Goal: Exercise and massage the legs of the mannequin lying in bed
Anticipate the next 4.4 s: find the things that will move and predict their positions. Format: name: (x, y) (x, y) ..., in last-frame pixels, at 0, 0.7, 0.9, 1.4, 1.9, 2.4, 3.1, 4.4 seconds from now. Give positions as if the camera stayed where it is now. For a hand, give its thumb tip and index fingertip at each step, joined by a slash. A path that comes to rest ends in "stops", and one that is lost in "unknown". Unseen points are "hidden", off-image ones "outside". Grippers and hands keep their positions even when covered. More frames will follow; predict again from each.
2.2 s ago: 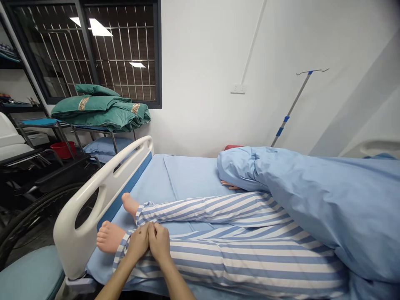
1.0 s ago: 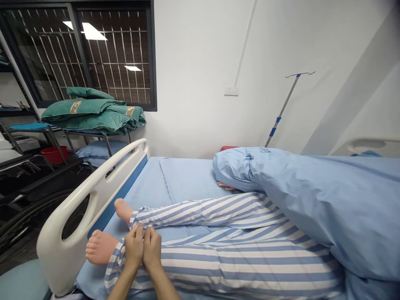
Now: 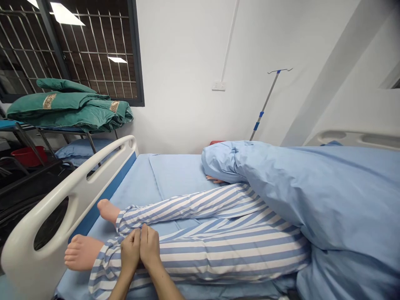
left hand: (140, 229)/(141, 240) (142, 227)/(144, 235) (149, 224)/(149, 235) (146, 228)/(149, 232) (154, 224)/(153, 235) (157, 227)/(156, 239) (167, 223)/(170, 231) (178, 222)/(178, 233)
right hand: (145, 225)/(139, 235) (147, 227)/(142, 237) (154, 222)/(146, 234) (150, 223)/(145, 235) (159, 222)/(152, 234) (163, 224)/(160, 238) (170, 220)/(168, 232) (182, 221)/(180, 233)

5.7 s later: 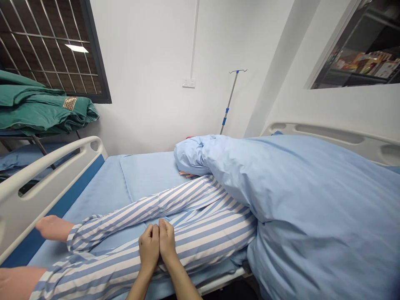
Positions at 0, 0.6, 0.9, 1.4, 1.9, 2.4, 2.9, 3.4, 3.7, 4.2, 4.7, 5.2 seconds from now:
left hand: (156, 224)/(155, 237) (159, 225)/(158, 237) (167, 222)/(169, 232) (172, 223)/(171, 236) (178, 224)/(180, 235) (182, 221)/(182, 233) (185, 222)/(186, 233) (195, 219)/(196, 231) (194, 219)/(196, 230) (205, 213)/(205, 225) (206, 215)/(209, 226) (214, 208)/(217, 217)
right hand: (160, 219)/(158, 231) (163, 222)/(161, 233) (170, 218)/(168, 229) (176, 221)/(175, 232) (183, 216)/(183, 228) (185, 221)/(184, 232) (189, 219)/(190, 230) (200, 215)/(199, 226) (200, 212)/(199, 224) (209, 211)/(207, 221) (211, 209)/(213, 220) (220, 207)/(219, 217)

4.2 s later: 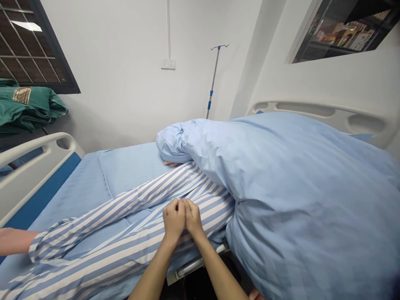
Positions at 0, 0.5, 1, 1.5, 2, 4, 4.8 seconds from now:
mannequin leg in striped pajamas: (131, 253) (132, 251) (133, 250) (136, 248) (139, 247) (143, 249) (85, 283)
left hand: (180, 201)/(179, 214) (183, 203)/(185, 214) (190, 195)/(193, 204) (193, 197)/(196, 206) (200, 195)/(204, 203) (59, 251)/(43, 271) (31, 258)/(36, 273)
right hand: (184, 199)/(182, 209) (186, 197)/(188, 208) (195, 193)/(195, 203) (200, 193)/(202, 204) (204, 189)/(207, 200) (213, 189)/(214, 194) (26, 254)/(34, 269)

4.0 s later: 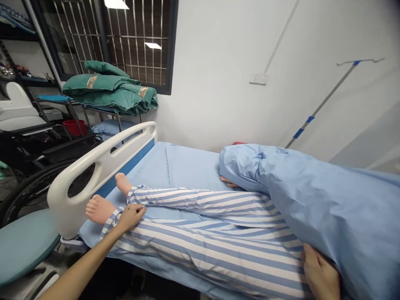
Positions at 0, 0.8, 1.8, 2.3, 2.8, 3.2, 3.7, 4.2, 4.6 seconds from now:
mannequin leg in striped pajamas: (203, 252) (164, 245) (167, 241) (169, 241) (177, 243) (185, 245) (189, 248) (193, 247) (192, 247)
left hand: (147, 206)/(138, 214) (135, 200)/(133, 211) (135, 203)/(139, 206) (134, 198)/(134, 208) (135, 204)/(138, 209) (138, 199)/(136, 209) (140, 204)/(141, 211) (143, 202)/(142, 212) (145, 206)/(145, 215)
right hand: (305, 247)/(301, 254) (137, 198)/(137, 209) (136, 201)/(132, 209) (138, 202)/(133, 209) (136, 201)/(131, 210) (142, 201)/(136, 210) (142, 201)/(137, 209) (148, 202)/(143, 211) (149, 202)/(144, 211)

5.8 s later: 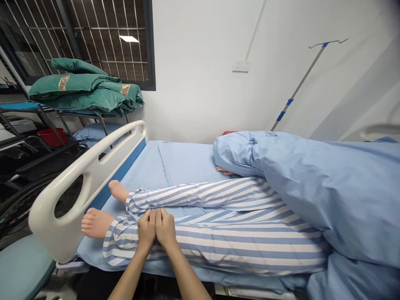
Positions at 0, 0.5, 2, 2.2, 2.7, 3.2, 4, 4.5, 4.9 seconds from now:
left hand: (154, 211)/(154, 221) (161, 210)/(162, 221) (173, 211)/(171, 223) (178, 208)/(177, 220) (179, 210)/(180, 221) (185, 210)/(184, 222) (190, 212)/(188, 224) (193, 211)/(192, 223) (197, 213)/(195, 225)
right hand: (158, 210)/(155, 220) (165, 209)/(163, 219) (177, 213)/(173, 222) (183, 210)/(179, 220) (182, 210)/(181, 220) (191, 210)/(188, 221) (194, 210)/(193, 221) (196, 209)/(195, 219) (202, 211)/(201, 222)

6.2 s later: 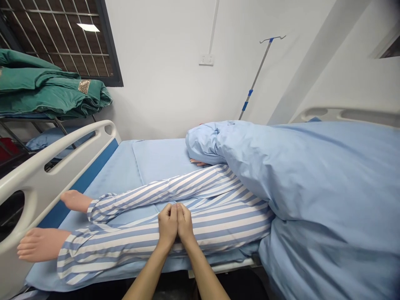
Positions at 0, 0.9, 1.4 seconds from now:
left hand: (173, 205)/(172, 217) (182, 205)/(182, 217) (183, 208)/(184, 218)
right hand: (178, 204)/(175, 214) (187, 203)/(185, 214) (187, 204)/(187, 215)

